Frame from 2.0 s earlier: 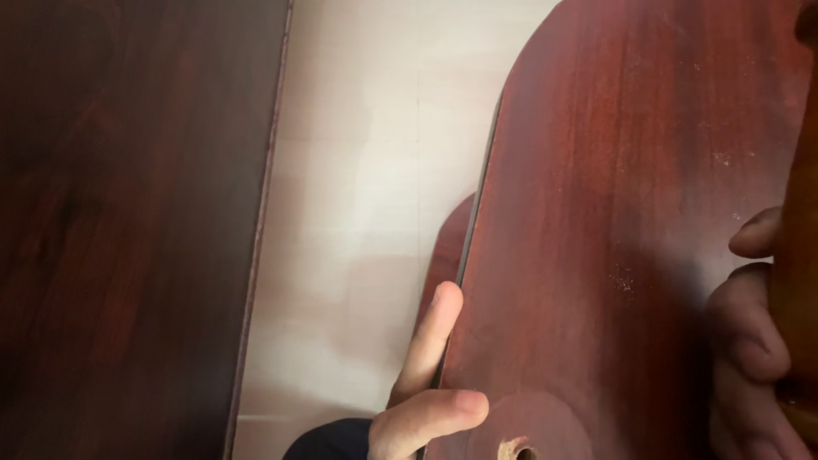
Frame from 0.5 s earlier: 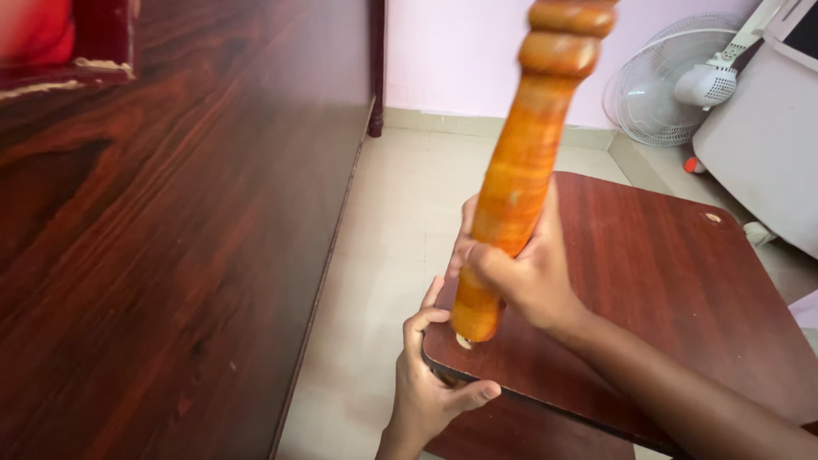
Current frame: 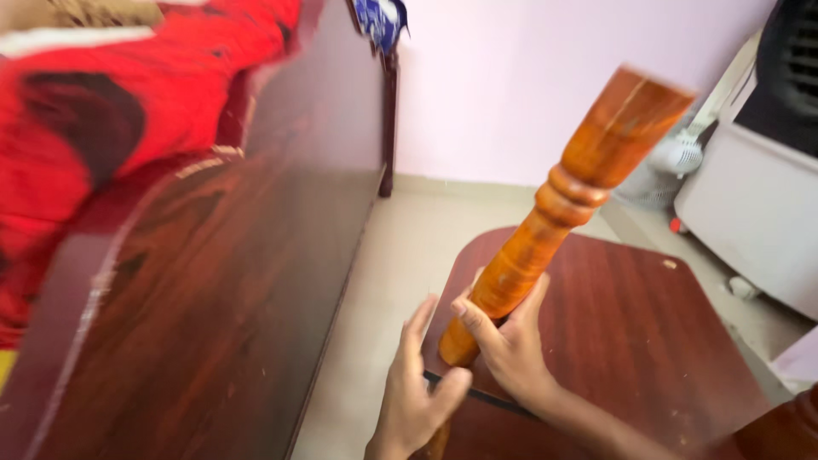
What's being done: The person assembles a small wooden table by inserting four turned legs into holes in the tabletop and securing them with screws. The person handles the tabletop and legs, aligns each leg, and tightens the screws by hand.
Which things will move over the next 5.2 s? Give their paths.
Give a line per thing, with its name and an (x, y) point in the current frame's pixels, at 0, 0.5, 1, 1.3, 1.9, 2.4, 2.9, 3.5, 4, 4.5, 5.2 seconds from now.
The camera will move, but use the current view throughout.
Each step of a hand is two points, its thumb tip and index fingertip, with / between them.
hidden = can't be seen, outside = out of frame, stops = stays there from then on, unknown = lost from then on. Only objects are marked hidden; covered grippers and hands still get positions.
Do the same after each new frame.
turned wooden leg: (543, 230) (486, 225) (460, 216) (479, 219) (472, 216) (473, 222) (473, 219) (466, 220) (467, 224) (461, 221) (479, 217)
left hand: (476, 373)/(434, 302) (471, 335)/(463, 284) (475, 295)/(457, 271) (488, 298)/(463, 269) (469, 301)/(437, 260) (479, 306)/(463, 249) (470, 307)/(438, 264) (471, 308)/(433, 254) (462, 307)/(434, 266) (481, 271)/(462, 265) (499, 271)/(469, 253)
right hand: (461, 306)/(501, 275) (557, 94)/(518, 65) (474, 81)/(487, 71) (509, 102)/(467, 78) (486, 64)/(475, 60) (488, 90)/(470, 75) (475, 85)/(527, 77) (509, 91)/(468, 70) (522, 101)/(469, 74) (489, 95)/(473, 71) (467, 138)/(504, 119)

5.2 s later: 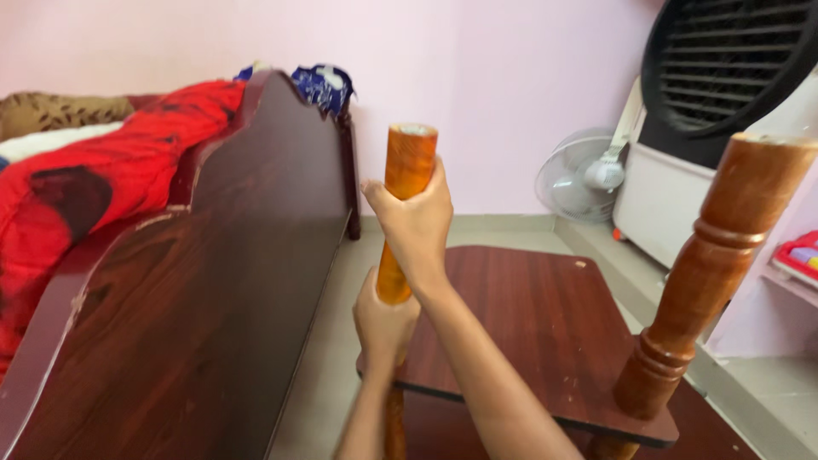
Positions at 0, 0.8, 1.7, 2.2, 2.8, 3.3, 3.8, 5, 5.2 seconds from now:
turned wooden leg: (400, 243) (387, 239) (394, 243) (387, 245) (394, 241) (425, 173) (444, 139) (455, 136) (451, 137)
left hand: (429, 287)/(405, 276) (410, 308)/(412, 295) (369, 345)/(377, 319) (390, 358)/(376, 320) (407, 374)/(379, 326) (365, 343)/(360, 317) (393, 267)/(395, 284) (399, 266)/(398, 276) (407, 264)/(391, 271)
right hand: (371, 182)/(400, 165) (364, 266)/(364, 249) (369, 322)/(376, 310) (383, 336)/(374, 286) (378, 329)/(376, 283) (387, 256)/(392, 240) (407, 198)/(405, 191) (415, 193)/(421, 186) (412, 192)/(419, 185)

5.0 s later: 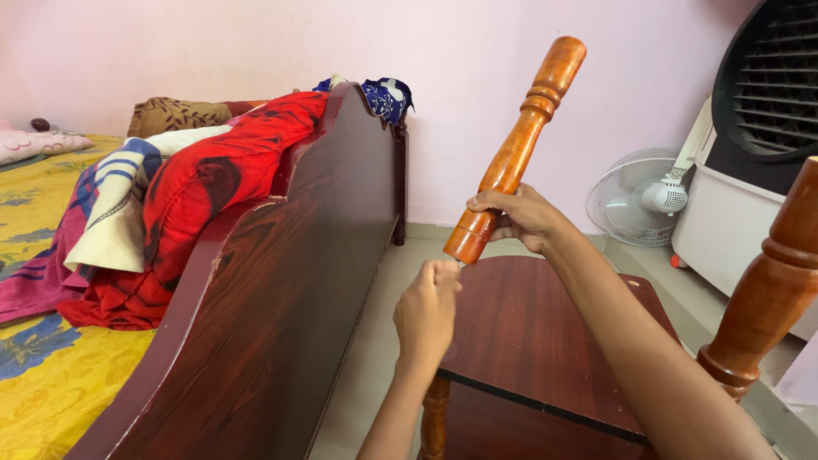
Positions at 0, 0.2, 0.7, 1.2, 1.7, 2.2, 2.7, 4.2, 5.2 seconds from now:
turned wooden leg: (516, 151) (512, 151) (509, 152) (514, 148) (512, 156) (506, 156) (490, 182) (450, 245) (456, 245)
small metal screw: (456, 266) (451, 270) (449, 271) (453, 268) (455, 272) (452, 282) (445, 308) hidden hidden
left hand: (455, 269)/(452, 279) (463, 268)/(447, 273) (441, 259)/(474, 289) (446, 262)/(452, 274) (456, 270)/(466, 284) (445, 272)/(459, 289) (435, 300)/(439, 302) (471, 261)/(462, 251) (461, 333)/(451, 286)
right hand: (474, 202)/(478, 196) (472, 200)/(476, 195) (468, 200)/(474, 195) (468, 203)/(476, 198) (470, 209)/(477, 204) (464, 214)/(472, 206) (454, 242)/(462, 235) (499, 187)/(497, 133) (448, 140)/(468, 143)

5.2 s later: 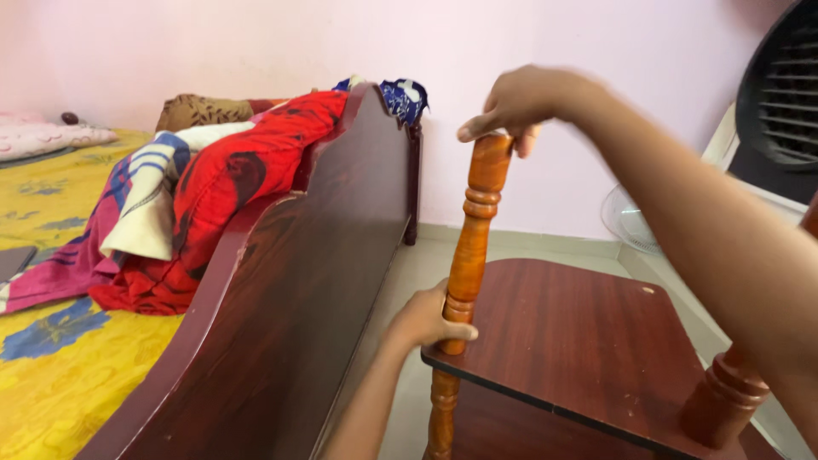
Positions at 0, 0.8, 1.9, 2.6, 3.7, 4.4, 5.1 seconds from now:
left hand: (473, 335)/(464, 288) (465, 342)/(449, 294) (470, 323)/(448, 293) (461, 321)/(443, 291) (473, 294)/(470, 282) (471, 303)/(468, 291) (468, 360)/(438, 297)
right hand: (467, 140)/(487, 144) (467, 136)/(509, 139) (473, 147)/(501, 142) (467, 147)/(474, 143) (439, 148)/(454, 137) (438, 166)/(463, 157) (444, 189)/(449, 187)

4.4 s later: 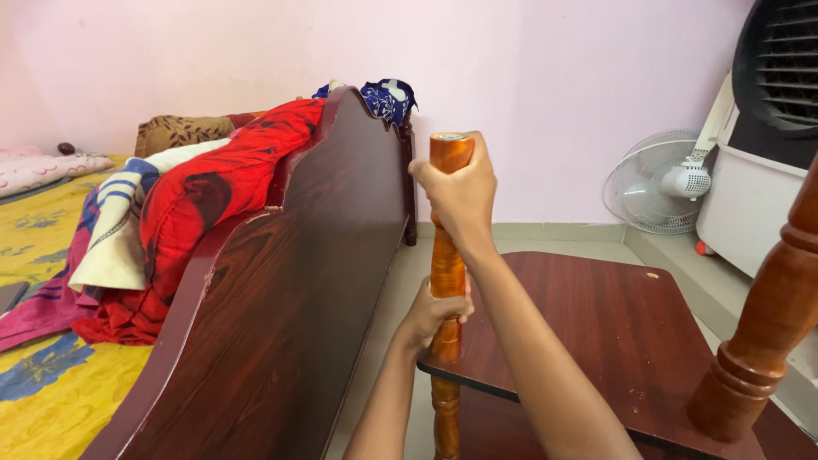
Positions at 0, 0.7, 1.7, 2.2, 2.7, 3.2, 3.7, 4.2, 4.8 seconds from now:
turned wooden leg: (782, 291) (782, 291) (782, 291) (782, 291) (782, 291) (782, 291) (770, 292) (735, 283) (786, 300)
left hand: (468, 304)/(465, 292) (470, 363)/(436, 300) (463, 364)/(453, 323) (465, 369)/(451, 320) (451, 359)/(431, 321) outside/(623, 359) outside/(616, 366) (732, 394)/(687, 335) (781, 399)/(711, 338)
right hand: (418, 166)/(443, 155) (427, 190)/(433, 187) (416, 220)/(425, 220) (414, 234)/(427, 231) (395, 226)/(434, 211) (787, 317)/(691, 264) (685, 306)/(700, 298) (753, 272)/(767, 221) outside/(792, 131)

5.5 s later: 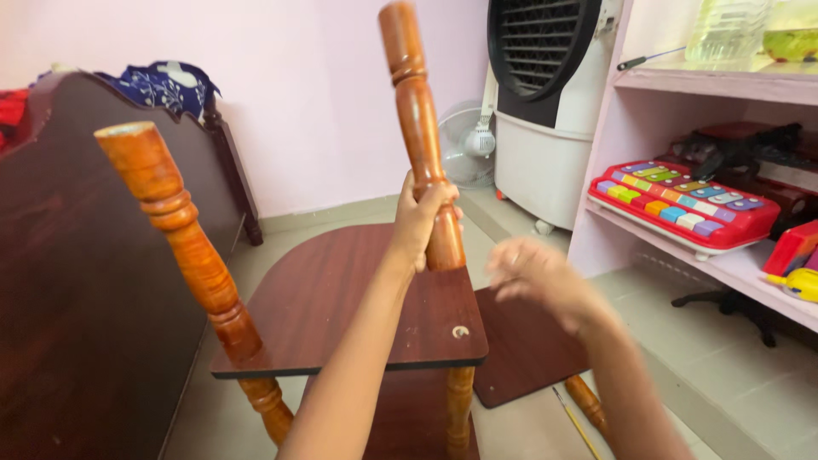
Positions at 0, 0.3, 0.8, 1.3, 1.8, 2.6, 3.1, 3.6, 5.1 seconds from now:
turned wooden leg: (421, 138) (410, 158) (394, 229) (397, 238) (409, 246) (565, 263) (522, 405) stops
reddish-brown tiered wooden table: (354, 296) (354, 296) (354, 296) (354, 296) (354, 296) (354, 296) (354, 296) (369, 299) (347, 328)
left hand: (452, 191)/(440, 177) (428, 171)/(427, 175) (410, 233)/(413, 242) (411, 241)/(415, 248) (432, 262)/(424, 262) (440, 397)/(431, 404) (446, 399)/(450, 380) (463, 404)/(465, 396) outside/(385, 449)
right hand: (505, 254)/(497, 257) (487, 274)/(472, 276) (469, 338)/(463, 333) (466, 337)/(470, 337) (476, 315)/(478, 315) (557, 274)/(572, 264) (501, 393)/(532, 394) (508, 367)/(515, 342) outside/(413, 374)

